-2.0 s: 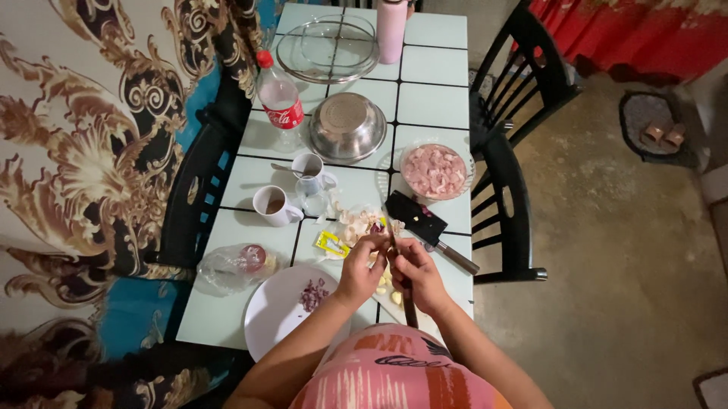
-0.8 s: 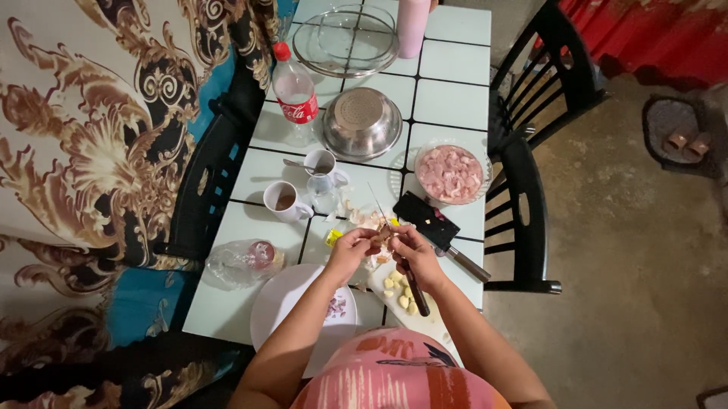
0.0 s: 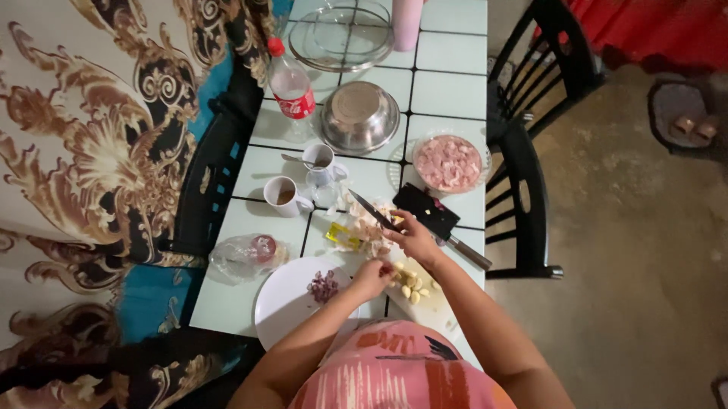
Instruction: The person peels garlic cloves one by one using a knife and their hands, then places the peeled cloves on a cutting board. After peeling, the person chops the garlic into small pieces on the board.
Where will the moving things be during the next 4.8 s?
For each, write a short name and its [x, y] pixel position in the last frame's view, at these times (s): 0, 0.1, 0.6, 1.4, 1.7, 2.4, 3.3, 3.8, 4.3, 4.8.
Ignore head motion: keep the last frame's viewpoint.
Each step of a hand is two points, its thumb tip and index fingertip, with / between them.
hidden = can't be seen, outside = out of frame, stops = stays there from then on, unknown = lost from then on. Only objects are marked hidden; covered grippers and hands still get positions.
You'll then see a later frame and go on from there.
kitchen knife with dark handle: [389, 225] [397, 226] [450, 241] [405, 262] [401, 261] [402, 256] [403, 246] [403, 246] [394, 237] [382, 227]
garlic clove: hidden hidden hidden [381, 242] [378, 242] [383, 237] [376, 226] [373, 227] [355, 228] [341, 248]
left hand: [394, 275]/[393, 272] [400, 274]/[403, 272] [430, 285]/[436, 279] [398, 244]/[400, 232] [393, 243]/[395, 233] [395, 243]/[394, 237] [375, 232]/[373, 220] [369, 229]/[368, 220] [348, 226]/[348, 221] [344, 248]/[339, 244]
right hand: [385, 232]/[391, 216] [392, 233]/[397, 221] [444, 245]/[448, 236] [398, 276]/[404, 241] [394, 274]/[399, 242] [398, 267]/[399, 240] [401, 238]/[398, 228] [400, 234]/[394, 226] [384, 227]/[384, 214] [376, 233]/[380, 215]

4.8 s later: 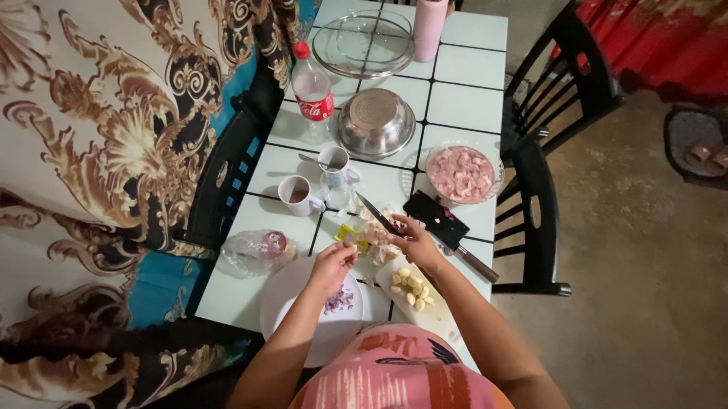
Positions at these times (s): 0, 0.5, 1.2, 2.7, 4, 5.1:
kitchen knife with dark handle: [394, 231] [456, 295] [458, 313] [463, 304] [456, 310] [453, 311]
garlic clove: [351, 249] [413, 281] hidden hidden hidden hidden
pile of peeled garlic: [411, 289] [411, 289] [434, 292] [426, 292] [435, 290] [433, 286]
left hand: [354, 249]/[350, 245] [418, 285]/[417, 280] [429, 311]/[419, 270] [401, 287]/[406, 272] [430, 292]/[425, 277] [426, 287]/[425, 278]
right hand: [388, 237]/[392, 219] [448, 279]/[445, 280] [463, 325]/[463, 324] [469, 311]/[466, 309] [466, 325]/[465, 318] [465, 330]/[462, 324]

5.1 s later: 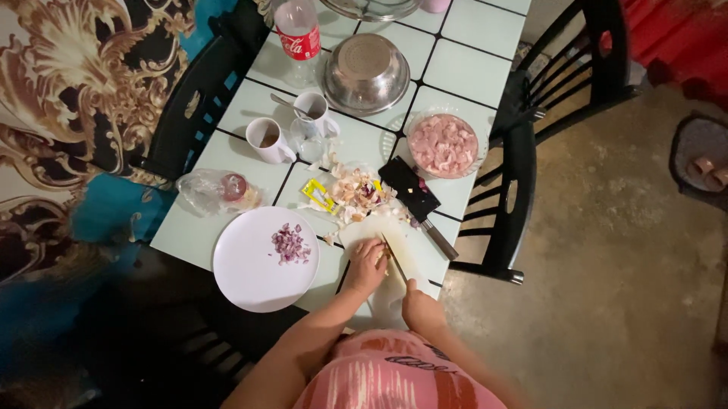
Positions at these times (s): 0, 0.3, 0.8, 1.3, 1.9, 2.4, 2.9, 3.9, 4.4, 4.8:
right hand: [413, 301]/[412, 296] [412, 298]/[409, 288] [404, 296]/[408, 286] [409, 299]/[410, 294] [403, 296]/[403, 288] [410, 298]/[409, 294] [400, 295]/[403, 281] [408, 292]/[410, 280] [405, 292]/[407, 286] [402, 296]/[404, 284]

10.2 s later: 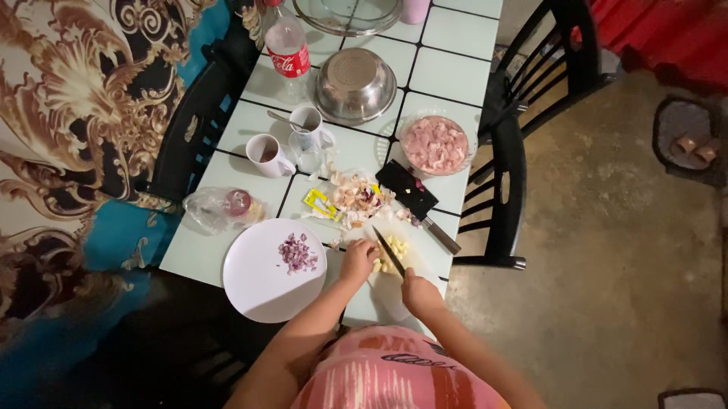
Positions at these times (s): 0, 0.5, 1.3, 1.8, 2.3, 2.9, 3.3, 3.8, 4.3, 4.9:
kitchen knife with dark handle: [403, 273] [401, 270] [395, 271] [395, 269] [397, 265] [392, 272] [389, 266] [399, 279] [394, 270] [406, 292]
left hand: [378, 252]/[377, 247] [379, 251]/[378, 250] [376, 252]/[375, 250] [374, 249]/[373, 248] [382, 262]/[376, 254] [381, 268]/[376, 265] stops
right hand: [406, 287]/[411, 276] [406, 286]/[409, 278] [400, 287]/[402, 281] [402, 287]/[404, 276] [402, 280]/[405, 269] [396, 289]/[400, 277] [397, 283]/[398, 267] [404, 296]/[407, 286] [401, 287]/[402, 274] [411, 307]/[414, 303]

